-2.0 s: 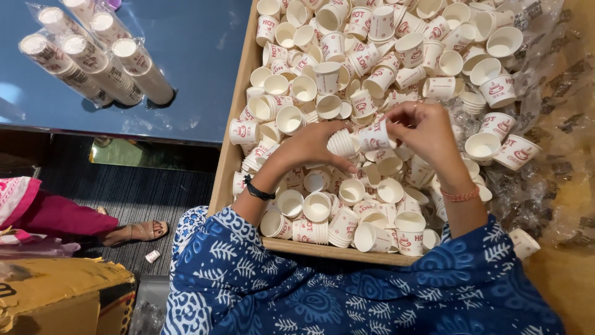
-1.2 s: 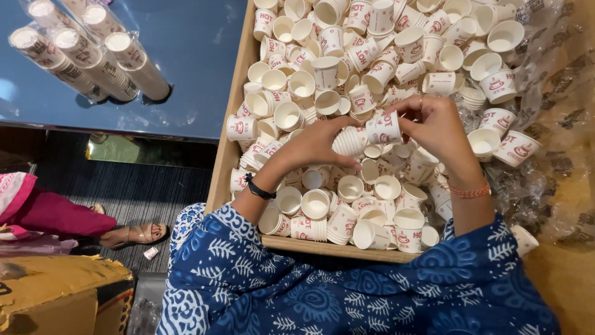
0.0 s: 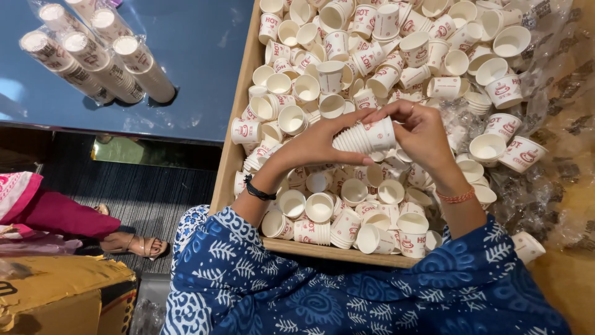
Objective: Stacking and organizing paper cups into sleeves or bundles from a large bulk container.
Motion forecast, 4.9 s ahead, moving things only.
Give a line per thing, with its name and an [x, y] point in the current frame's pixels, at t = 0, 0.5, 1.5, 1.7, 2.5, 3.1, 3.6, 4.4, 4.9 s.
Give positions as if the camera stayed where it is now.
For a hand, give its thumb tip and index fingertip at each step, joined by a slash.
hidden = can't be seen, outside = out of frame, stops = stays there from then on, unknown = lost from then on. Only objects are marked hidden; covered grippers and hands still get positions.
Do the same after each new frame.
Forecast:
stack of nested paper cups: [351, 140] [348, 134] [345, 135] [347, 136] [340, 119] [347, 152] [347, 151] [360, 156] [351, 148]
white paper cup with red print: hidden hidden [395, 114] [384, 123] hidden hidden hidden hidden hidden
white paper cup with red print: hidden hidden hidden hidden hidden [369, 173] [371, 141] [389, 150] hidden
left hand: [366, 163]/[371, 113] [363, 159]/[374, 101] [353, 153]/[354, 114] [355, 156]/[360, 119] [357, 124]/[338, 97] [352, 169]/[349, 136] [354, 170]/[346, 135] [379, 177]/[379, 112] [366, 166]/[364, 134]
right hand: [385, 123]/[379, 117] [381, 119]/[376, 111] [402, 108]/[392, 96] [393, 113]/[383, 101] [416, 99]/[408, 85] [387, 187]/[370, 169] [381, 131]/[382, 125] [384, 148]/[379, 135] [381, 140]/[392, 111]

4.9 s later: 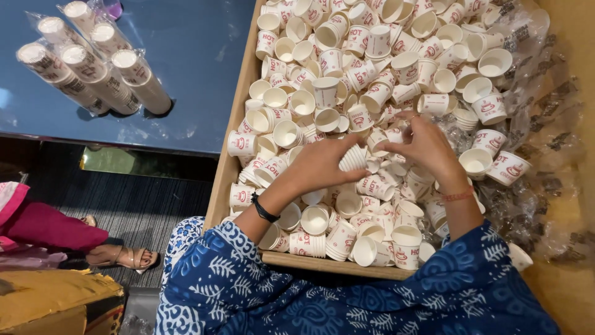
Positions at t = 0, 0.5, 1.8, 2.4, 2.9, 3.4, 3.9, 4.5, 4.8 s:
stack of nested paper cups: [352, 159] [352, 163] [360, 168] [360, 158] [355, 136] [331, 142] [325, 168] [328, 175] [333, 168]
short stack of paper cups: hidden hidden hidden hidden hidden hidden [386, 160] [393, 146] [408, 134]
left hand: [367, 177]/[364, 146] [361, 179]/[356, 146] [370, 189]/[373, 148] [368, 175]/[363, 139] [371, 155]/[362, 117] [361, 136]/[354, 106] [357, 156]/[359, 145] [359, 176]/[364, 165] [362, 174]/[381, 135]
right hand: [380, 152]/[391, 124] [404, 141]/[403, 122] [373, 153]/[374, 146] [404, 145]/[398, 119] [411, 112]/[421, 102] [411, 104]/[398, 105] [395, 152]/[387, 144] [400, 134]/[396, 127] [410, 130]/[411, 116]

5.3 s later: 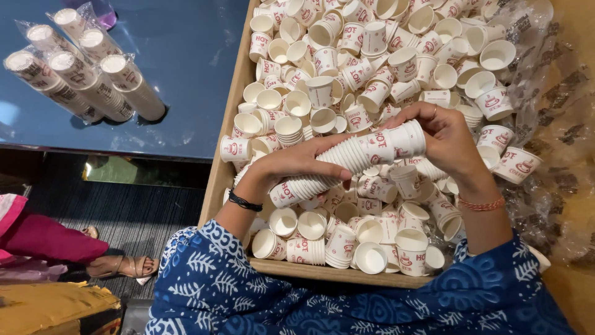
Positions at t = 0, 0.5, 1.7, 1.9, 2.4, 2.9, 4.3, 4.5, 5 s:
stack of nested paper cups: [321, 171] [323, 166] [528, 67] [526, 75] [450, 125] [436, 131] [400, 130] [396, 134] [352, 199]
short stack of paper cups: [398, 141] [424, 127] hidden hidden hidden hidden hidden hidden hidden
clear plastic sleeve: hidden hidden [448, 126] [434, 126] [353, 143] [343, 163] [335, 143] [297, 147] [349, 200]
left hand: [349, 178]/[368, 142] [346, 173]/[364, 130] [436, 128]/[431, 94] [409, 113]/[411, 109] [355, 121]/[364, 115] [370, 141]/[369, 128] [363, 127]/[367, 125] [382, 145]/[386, 136] [400, 160]/[398, 149]
right hand: [396, 138]/[392, 127] [424, 124]/[418, 114] [579, 99]/[540, 45] [576, 101]/[531, 53] [562, 126]/[443, 101] [484, 116]/[428, 112] [439, 116]/[402, 118] [420, 126]/[405, 122] [383, 147]/[378, 128]

